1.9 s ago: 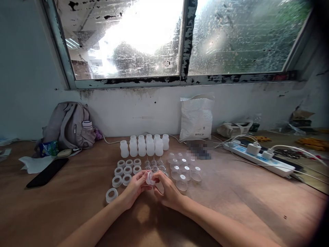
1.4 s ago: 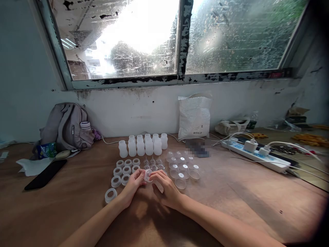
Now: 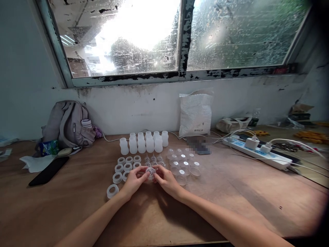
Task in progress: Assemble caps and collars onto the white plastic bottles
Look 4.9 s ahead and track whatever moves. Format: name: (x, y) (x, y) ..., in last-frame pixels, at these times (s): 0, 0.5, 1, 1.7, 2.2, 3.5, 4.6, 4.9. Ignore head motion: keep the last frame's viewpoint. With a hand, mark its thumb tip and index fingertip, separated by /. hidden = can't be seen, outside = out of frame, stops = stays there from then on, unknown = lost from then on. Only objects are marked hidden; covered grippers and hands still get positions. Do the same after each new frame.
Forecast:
translucent screw collar: (150, 173) (150, 175) (149, 177) (150, 175) (151, 178) (150, 176) (145, 179) (146, 178)
left hand: (149, 173)/(150, 169) (149, 177)/(150, 172) (147, 178)/(149, 174) (150, 175)/(152, 175) (151, 177)/(150, 179) (149, 178)/(149, 175) (144, 179)/(145, 178) (145, 174)/(144, 175)
right hand: (153, 173)/(150, 169) (154, 177)/(151, 172) (155, 179)/(151, 175) (154, 177)/(150, 174) (154, 177)/(154, 180) (154, 178)/(152, 175) (153, 185)/(148, 178) (154, 173)/(153, 168)

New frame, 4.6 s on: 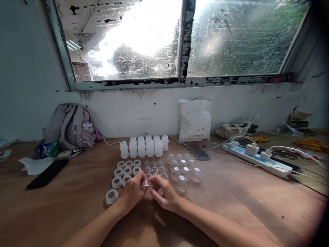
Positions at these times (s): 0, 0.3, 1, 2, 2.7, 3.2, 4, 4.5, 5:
white plastic bottle: (124, 150) (124, 150) (124, 150) (125, 150) (158, 182) (160, 183) (160, 183) (158, 184) (157, 183)
translucent screw collar: (145, 185) (146, 183) (150, 182) (163, 166) (167, 165) (160, 171) (160, 170) (158, 169) (157, 169)
clear silicone nipple: (147, 183) (149, 178) (154, 177) (166, 163) (170, 162) (162, 166) (159, 165) (159, 164) (156, 164)
left hand: (144, 184)/(144, 184) (145, 180)/(144, 180) (152, 181)/(153, 176) (128, 147)/(123, 144) (162, 180)/(159, 170) (166, 194)/(164, 181) (165, 193)/(164, 180) (163, 188)/(161, 180) (163, 188)/(161, 179)
right hand: (153, 191)/(148, 184) (154, 178)/(153, 173) (157, 174)/(157, 177) (170, 160)/(168, 162) (172, 158)/(173, 161) (164, 166)/(164, 167) (161, 175)/(157, 166) (159, 177)/(155, 162) (159, 178)/(157, 164)

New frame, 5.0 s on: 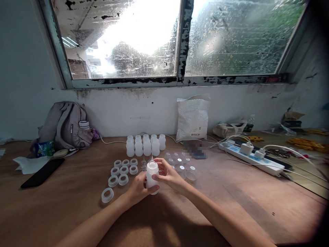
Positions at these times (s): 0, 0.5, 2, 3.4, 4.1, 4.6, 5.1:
white plastic bottle: (152, 181) (152, 180) (150, 192) (147, 182) (143, 178) (148, 177) (148, 174)
translucent screw collar: (152, 167) (153, 166) (158, 172) (148, 166) (145, 163) (156, 168) (157, 167)
clear silicone nipple: (152, 162) (153, 161) (162, 166) (149, 159) (146, 158) (159, 163) (160, 162)
clear dome cap: (176, 183) (176, 183) (176, 183) (176, 183) (176, 183) (165, 151) (159, 161)
left hand: (158, 186)/(156, 177) (157, 184)/(155, 175) (154, 191)/(159, 193) (154, 184)/(154, 183) (152, 177)/(148, 170) (156, 182)/(152, 174) (155, 180)/(151, 173)
right hand: (154, 176)/(153, 162) (154, 173)/(153, 162) (158, 172)/(147, 167) (140, 165)/(142, 164) (176, 179)/(173, 172) (172, 153)/(171, 150) (164, 158)/(164, 160)

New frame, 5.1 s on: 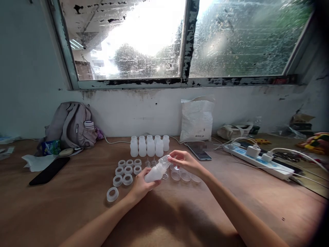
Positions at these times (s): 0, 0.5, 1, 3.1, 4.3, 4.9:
white plastic bottle: (154, 174) (154, 176) (154, 181) (126, 149) stops
translucent screw collar: (161, 167) (162, 170) (164, 177) (125, 141) stops
clear silicone nipple: (165, 163) (166, 166) (168, 173) hidden hidden hidden
clear dome cap: (165, 162) (165, 166) (168, 175) (125, 138) stops
translucent screw collar: (112, 194) (112, 194) (112, 194) (112, 194) (151, 176) (151, 180)
clear silicone nipple: hidden hidden hidden (165, 175) (158, 179) (152, 180)
left hand: (160, 181)/(156, 174) (160, 182)/(157, 174) (160, 188)/(155, 181) (129, 151)/(123, 143) (155, 180)/(152, 169) (149, 178)/(152, 174)
right hand: (170, 159)/(169, 161) (169, 164)/(168, 164) (171, 175)/(173, 173) (163, 169)/(161, 172) (160, 176)/(161, 178) (158, 183)/(157, 176)

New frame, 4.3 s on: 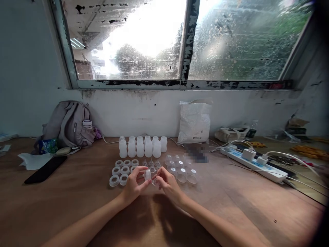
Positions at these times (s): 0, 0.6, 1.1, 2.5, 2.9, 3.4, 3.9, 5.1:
translucent screw collar: (148, 176) (148, 181) (145, 177) (148, 179) (148, 181) (147, 182) stops
clear silicone nipple: (155, 179) (149, 181) (145, 177) (148, 179) (148, 181) (147, 181) stops
left hand: (151, 181)/(149, 170) (145, 178)/(148, 174) (141, 175)/(146, 170) (147, 183)/(150, 176) (146, 184)/(149, 179) (147, 186)/(149, 179) (146, 186)/(148, 181) (149, 181)/(148, 182)
right hand: (157, 176)/(157, 178) (154, 183)/(153, 176) (152, 183)/(151, 180) (150, 182)/(150, 179) (151, 182)/(150, 179) (152, 185)/(149, 180) (152, 185)/(151, 183) (150, 181)/(151, 185)

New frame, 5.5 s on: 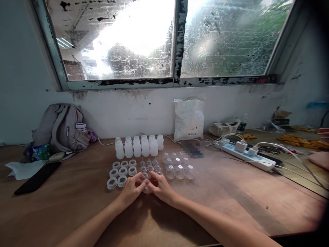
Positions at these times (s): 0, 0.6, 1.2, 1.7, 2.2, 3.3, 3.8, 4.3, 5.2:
right hand: (147, 181)/(150, 185) (148, 178)/(148, 179) (148, 180)/(149, 181) (148, 178)/(148, 178) (147, 179)/(147, 178) (148, 179)/(152, 181) (148, 182)/(149, 183) stops

